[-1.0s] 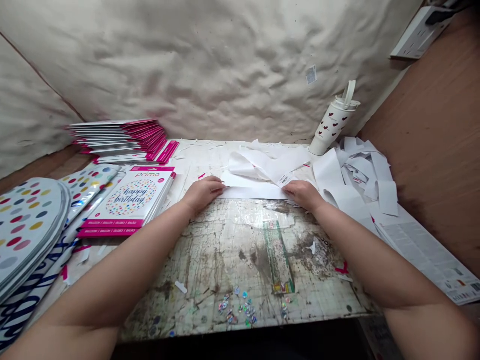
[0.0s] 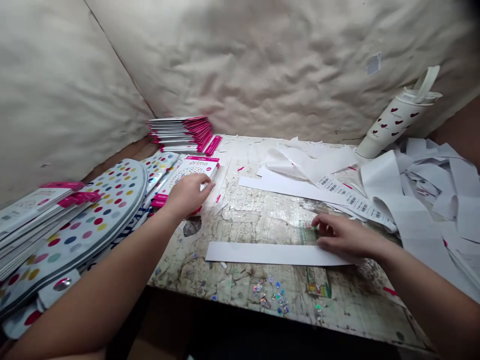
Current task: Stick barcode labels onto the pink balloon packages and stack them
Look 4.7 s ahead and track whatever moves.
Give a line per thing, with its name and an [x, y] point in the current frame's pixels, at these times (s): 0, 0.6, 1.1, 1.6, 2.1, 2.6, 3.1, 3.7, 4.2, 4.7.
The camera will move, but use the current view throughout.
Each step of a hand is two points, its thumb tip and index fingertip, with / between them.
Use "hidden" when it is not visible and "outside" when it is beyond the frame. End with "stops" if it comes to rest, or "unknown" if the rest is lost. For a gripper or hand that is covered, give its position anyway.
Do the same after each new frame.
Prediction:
bundle of pink balloon packages: [187, 177] [188, 179] [180, 178] [184, 182] [265, 202] [282, 200] [279, 257] [274, 257] stops
white paper strip: [277, 254] [262, 256] [262, 256] [262, 256] [262, 256] [262, 256] [236, 247] [321, 251] stops
barcode label backing strip: [337, 190] [337, 190] [337, 190] [337, 190] [337, 190] [337, 190] [337, 190] [333, 186] [351, 176] [351, 173]
left hand: [218, 187]/[213, 185] [194, 187]/[189, 176] [185, 181]/[192, 177] [178, 174]/[173, 168] [248, 203]/[243, 183] [254, 204]/[249, 189] [232, 254]/[227, 240] [278, 227]/[275, 219] [346, 155]/[345, 157] [339, 153]/[348, 158]
right hand: [318, 238]/[313, 229] [202, 179]/[201, 173] [185, 168]/[187, 169] [187, 174]/[193, 168] [281, 207]/[284, 185] [310, 210]/[306, 199] [288, 250]/[288, 235] [327, 181]/[333, 174] [366, 172]/[361, 152] [377, 170]/[371, 168]

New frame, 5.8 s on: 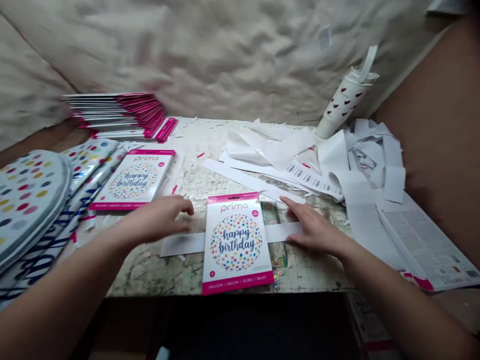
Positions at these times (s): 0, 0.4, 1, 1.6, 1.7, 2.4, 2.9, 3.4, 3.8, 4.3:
white paper strip: [193, 243] [192, 237] [228, 235] [234, 233] [233, 234] [234, 236] [233, 238] [225, 238] stops
barcode sticker: [271, 195] [274, 194] [239, 194] [241, 211] [236, 219] [234, 217] [243, 202] [242, 232] stops
left hand: [192, 226]/[193, 218] [179, 242]/[167, 247] [229, 234]/[217, 237] [233, 237]/[230, 239] [234, 236]/[229, 238] [233, 231]/[240, 237] [244, 281]/[238, 245] [242, 277]/[237, 246] [244, 282]/[244, 255] [242, 282]/[247, 252]
right hand: [291, 235]/[282, 197] [292, 231]/[281, 196] [242, 233]/[245, 193] [260, 264]/[247, 226] [260, 268]/[245, 229] [261, 270]/[246, 227] [258, 237]/[257, 218] [245, 230]/[256, 230] [241, 247]/[240, 227] [243, 264]/[242, 234]

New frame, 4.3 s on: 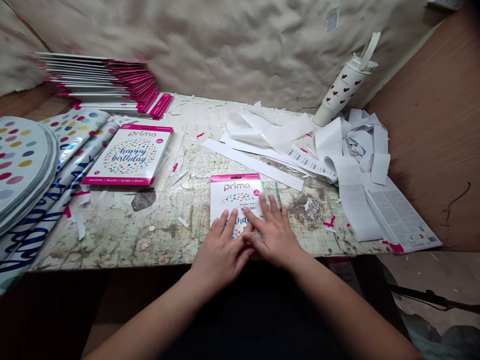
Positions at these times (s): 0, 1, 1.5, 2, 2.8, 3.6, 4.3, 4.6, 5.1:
bundle of pink balloon packages: [237, 212] [7, 188] outside stops
bundle of pink balloon packages: [131, 154] [131, 154] [131, 154] [131, 154] [133, 149] [145, 131] [238, 128] [219, 118] [253, 149]
thin bunch of pink balloon packages: hidden hidden hidden hidden hidden [111, 167] [98, 96] [167, 123] [216, 159]
white paper strip: [236, 207] [28, 178] hidden hidden hidden hidden hidden hidden hidden
white paper strip: [252, 163] [252, 163] [249, 165] [240, 162] [242, 202] stops
barcode sticker: [248, 206] [37, 167] hidden hidden hidden hidden hidden hidden hidden
left hand: [248, 250]/[251, 224] [9, 246]/outside unknown
right hand: [248, 234]/[247, 208] [203, 196]/[207, 179] [242, 174]/[237, 172] [244, 169]/[245, 159] [189, 172]/[187, 171] [147, 129]/[151, 122] [248, 131]/[245, 123] [242, 126]/[231, 121] [261, 141]/[262, 139]

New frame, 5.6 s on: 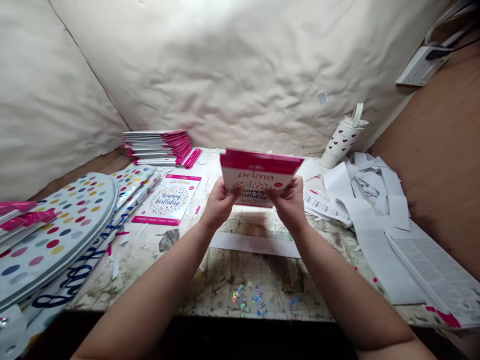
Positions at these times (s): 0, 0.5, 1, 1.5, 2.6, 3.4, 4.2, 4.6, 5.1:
bundle of pink balloon packages: [257, 179] [254, 196] [312, 210] [244, 246] stops
white paper strip: [257, 245] [257, 245] [254, 245] [211, 243] [300, 228] [300, 228] [212, 243] [212, 244] [240, 239]
barcode label backing strip: [317, 202] [317, 202] [317, 202] [317, 202] [318, 186] [310, 184] [308, 206] stops
barcode sticker: hidden hidden hidden hidden hidden [333, 188] [280, 202] [290, 202] [240, 209]
left hand: [244, 190]/[239, 179] [242, 201]/[235, 185] [213, 250]/[221, 236] [201, 260]/[208, 244] [308, 169]/[314, 172] [297, 166]/[305, 170] [203, 252]/[197, 243] [206, 245]/[195, 250] [241, 239]/[233, 241]
right hand: [268, 190]/[284, 181] [265, 202]/[269, 186] [323, 210]/[322, 199] [256, 236]/[257, 228] [330, 184]/[326, 176] [343, 197]/[341, 194] [296, 239]/[287, 204] [301, 229]/[295, 199] [248, 253]/[247, 216]

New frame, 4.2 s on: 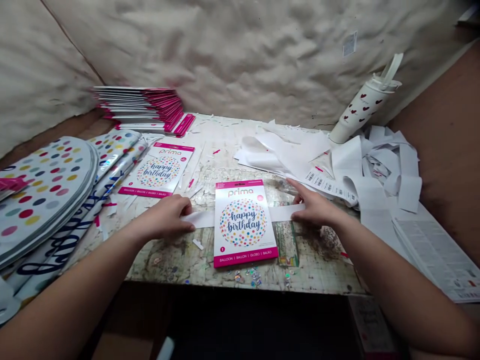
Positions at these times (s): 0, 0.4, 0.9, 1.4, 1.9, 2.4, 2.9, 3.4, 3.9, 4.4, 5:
bundle of pink balloon packages: [243, 222] [243, 222] [243, 222] [243, 222] [243, 222] [243, 222] [243, 222] [243, 222] [243, 222] [241, 215] outside
white paper strip: [204, 218] [203, 219] [235, 215] [241, 213] [243, 214] [245, 214] [244, 215] [240, 215] [240, 215] [240, 210] outside
barcode sticker: [281, 177] [292, 178] [236, 183] [239, 191] [240, 195] [241, 198] [251, 190] [246, 211] [246, 214] [245, 210] hidden
left hand: [195, 226]/[189, 217] [197, 219]/[186, 224] [236, 215]/[227, 217] [236, 217]/[233, 220] [242, 214]/[239, 215] [241, 217]/[243, 216] [249, 242]/[246, 219] [249, 243]/[247, 221] [251, 249]/[252, 230] [217, 225]/[213, 203] outside
right hand: [294, 216]/[288, 180] [301, 207]/[298, 175] [243, 229]/[243, 191] [256, 239]/[247, 199] [264, 242]/[250, 205] [262, 242]/[247, 206] [259, 207]/[264, 198] [248, 210]/[256, 209] [246, 231]/[249, 210] [259, 226]/[264, 210] [183, 231]/[182, 225]

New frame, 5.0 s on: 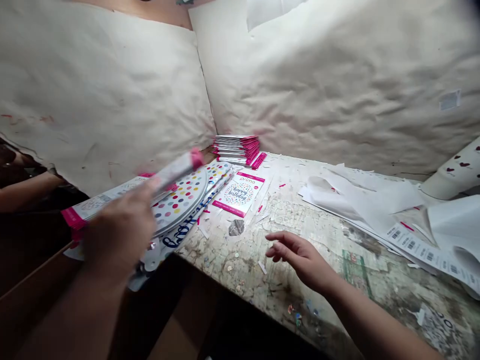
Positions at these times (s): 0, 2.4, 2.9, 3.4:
bundle of pink balloon packages: [167, 177] [132, 184] stops
left hand: [151, 201]/[160, 180] [236, 192]/[239, 188] [212, 139]/[220, 138] unknown

